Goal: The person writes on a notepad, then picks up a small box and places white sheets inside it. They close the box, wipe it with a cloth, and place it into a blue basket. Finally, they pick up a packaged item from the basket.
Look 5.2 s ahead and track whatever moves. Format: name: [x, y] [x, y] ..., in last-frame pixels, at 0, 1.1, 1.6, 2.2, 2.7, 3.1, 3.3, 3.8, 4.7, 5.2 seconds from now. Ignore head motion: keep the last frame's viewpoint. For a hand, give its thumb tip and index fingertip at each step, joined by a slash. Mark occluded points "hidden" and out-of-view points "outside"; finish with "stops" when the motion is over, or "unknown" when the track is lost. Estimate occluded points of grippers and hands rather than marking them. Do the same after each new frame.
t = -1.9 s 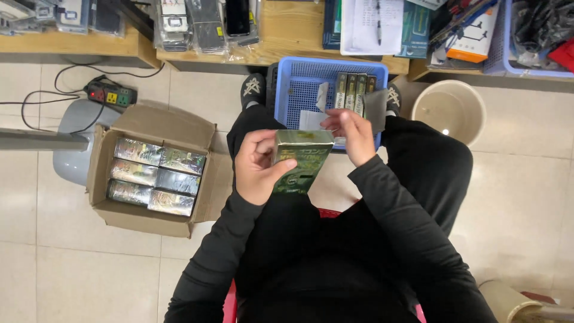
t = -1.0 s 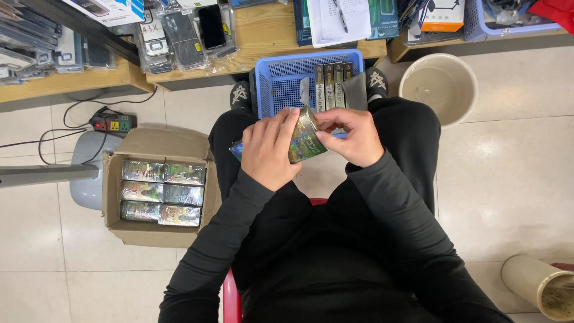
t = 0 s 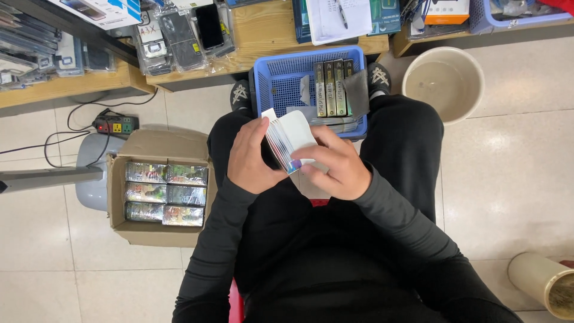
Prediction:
green holographic screen protector box: [285, 145] [307, 116] [254, 103] [213, 183] [274, 86] [324, 106] [329, 64] hidden hidden hidden
stack of white and pink sheets: [280, 146] hidden [332, 109] [333, 93] [364, 70] [363, 75] [346, 86] [323, 86] [293, 63] [293, 66]
left hand: [290, 158]/[265, 119] [293, 138]/[270, 116] [221, 106]/[211, 96] [216, 218]/[180, 207] [284, 128]/[250, 108] [328, 105]/[309, 99] [334, 89]/[327, 97] [325, 85]/[353, 83] [286, 71]/[276, 50] [294, 69]/[278, 48]
right hand: [305, 162]/[292, 157] [345, 100]/[341, 81] [345, 93]/[342, 93] [366, 84]/[360, 84] [400, 77]/[391, 62] [399, 75]/[391, 68] [377, 61]/[376, 61] [313, 70]/[327, 12] [295, 75]/[301, 69] [303, 78]/[309, 72]

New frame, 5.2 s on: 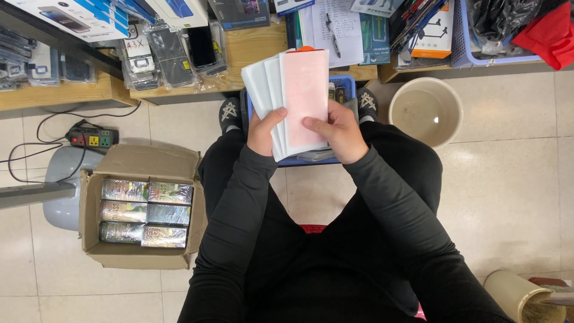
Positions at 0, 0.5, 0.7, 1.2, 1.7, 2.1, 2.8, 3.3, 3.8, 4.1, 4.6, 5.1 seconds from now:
stack of white and pink sheets: [292, 102] [294, 97] [292, 98] [292, 99] [296, 95] [294, 95] [295, 91] [297, 89] [296, 88] [297, 86] [298, 83] [305, 78]
left hand: [294, 107]/[276, 82] [290, 102]/[271, 77] [275, 101]/[263, 79] [277, 98]/[271, 73] [283, 99]/[270, 75] [272, 95]/[270, 75] [263, 94]/[263, 81] [265, 97]/[263, 80] [267, 86]/[263, 77] [256, 86]/[257, 72] [253, 88]/[255, 74] [252, 88]/[256, 73]
right hand: [303, 116]/[308, 109] [310, 110]/[316, 102] [307, 110]/[314, 102] [306, 110]/[312, 101] [314, 105]/[319, 97] [314, 103]/[320, 95] [315, 102]/[322, 90] [322, 99]/[329, 85] [325, 97]/[332, 84] [327, 96]/[335, 84] [334, 93]/[341, 80] [343, 89]/[350, 78]

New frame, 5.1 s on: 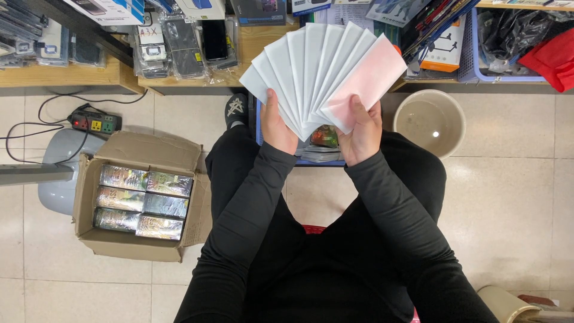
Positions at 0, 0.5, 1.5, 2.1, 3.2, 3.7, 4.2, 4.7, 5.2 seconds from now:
green holographic screen protector box: [324, 135] [324, 135] [324, 135] [324, 135] [324, 135] [335, 104] [301, 202] [307, 307] outside
stack of white and pink sheets: [321, 78] [332, 74] [311, 100] [312, 106] [396, 89] [405, 94] [334, 212] [384, 288] outside
left hand: [269, 83]/[272, 70] [255, 94]/[271, 73] [332, 120]/[303, 90] [319, 103]/[304, 83] [316, 82]/[325, 90] [326, 120]/[317, 112] [301, 204]/[296, 170] [303, 288]/[290, 257] outside
right hand: [358, 93]/[365, 82] [361, 93]/[374, 79] [350, 93]/[318, 90] [328, 103]/[327, 87] [410, 75]/[409, 65] [425, 72]/[418, 68] [324, 214]/[326, 194] [430, 308]/[391, 268] outside

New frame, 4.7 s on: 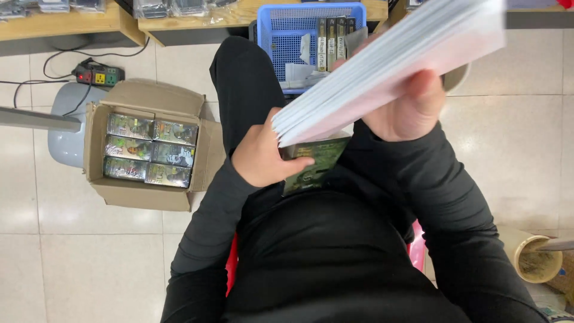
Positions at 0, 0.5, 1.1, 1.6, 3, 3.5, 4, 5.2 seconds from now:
green holographic screen protector box: [312, 161] [318, 196] [308, 199] [309, 199] [311, 215] [314, 210] [312, 196] [333, 185]
stack of white and pink sheets: [386, 72] [379, 148] [309, 201] [313, 207] [329, 238] [328, 232] [327, 211] hidden
left hand: [308, 155]/[294, 119] [314, 207]/[290, 184] [300, 213]/[280, 192] [309, 214]/[298, 191] [301, 255]/[333, 185] [305, 257]/[328, 182] [308, 242]/[318, 168] [326, 194]/[343, 139]
right hand: [431, 77]/[392, 42] [395, 158]/[393, 133] [321, 205]/[321, 190] [323, 202]/[326, 203] [345, 232]/[342, 235] [340, 217]/[338, 222] [335, 196]/[340, 199] [413, 193]/[375, 161]

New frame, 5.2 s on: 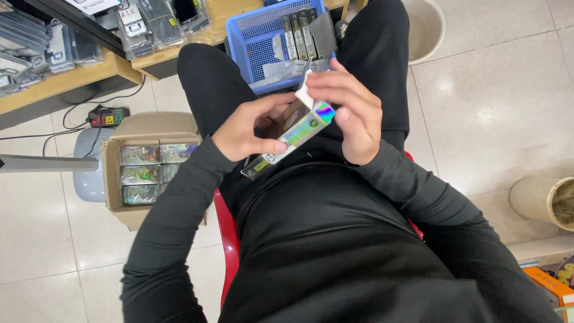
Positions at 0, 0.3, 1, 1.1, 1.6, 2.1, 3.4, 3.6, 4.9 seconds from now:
green holographic screen protector box: [289, 135] [274, 145] [271, 158] [267, 157] [261, 155] [270, 110] [256, 112] [257, 120] [276, 148]
stack of white and pink sheets: hidden hidden [313, 139] [311, 136] [292, 138] hidden [315, 103] [304, 117] [313, 131]
left hand: [287, 147]/[296, 96] [259, 172]/[279, 114] [260, 168]/[294, 138] [261, 166]/[294, 136] [255, 166]/[289, 132] [212, 94]/[265, 95] [220, 128]/[215, 101] [222, 123]/[226, 101] [292, 159]/[262, 120]
right hand: [343, 109]/[310, 96] [305, 152]/[296, 139] [313, 118]/[302, 122] [307, 115]/[299, 120] [287, 120]/[279, 125] [300, 90]/[285, 88] [304, 89]/[303, 79] [293, 107]/[299, 99] [324, 114]/[326, 98]

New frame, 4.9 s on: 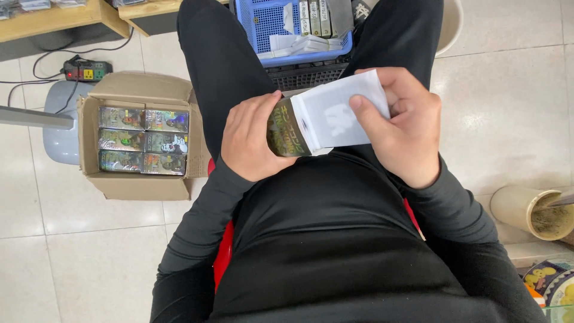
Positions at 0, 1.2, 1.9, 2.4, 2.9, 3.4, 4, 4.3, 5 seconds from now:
green holographic screen protector box: [289, 128] [281, 126] [271, 126] [269, 122] [275, 120] [314, 82] [330, 76] [327, 73] [334, 143]
stack of white and pink sheets: [339, 114] [297, 122] [273, 123] [273, 118] [285, 122] hidden hidden hidden [358, 148]
left hand: [303, 143]/[278, 95] [299, 130]/[259, 104] [296, 127]/[240, 107] [292, 126]/[236, 102] [276, 158]/[290, 96] [356, 63]/[332, 93] [360, 52]/[351, 77] [349, 57]/[351, 62] [316, 185]/[336, 105]
right hand: [356, 97]/[360, 78] [308, 119]/[298, 111] [289, 129]/[278, 118] [278, 136]/[277, 111] [296, 122]/[287, 110] [382, 44]/[339, 35] [396, 9]/[358, 27] [396, 30]/[352, 9] [368, 125]/[353, 125]

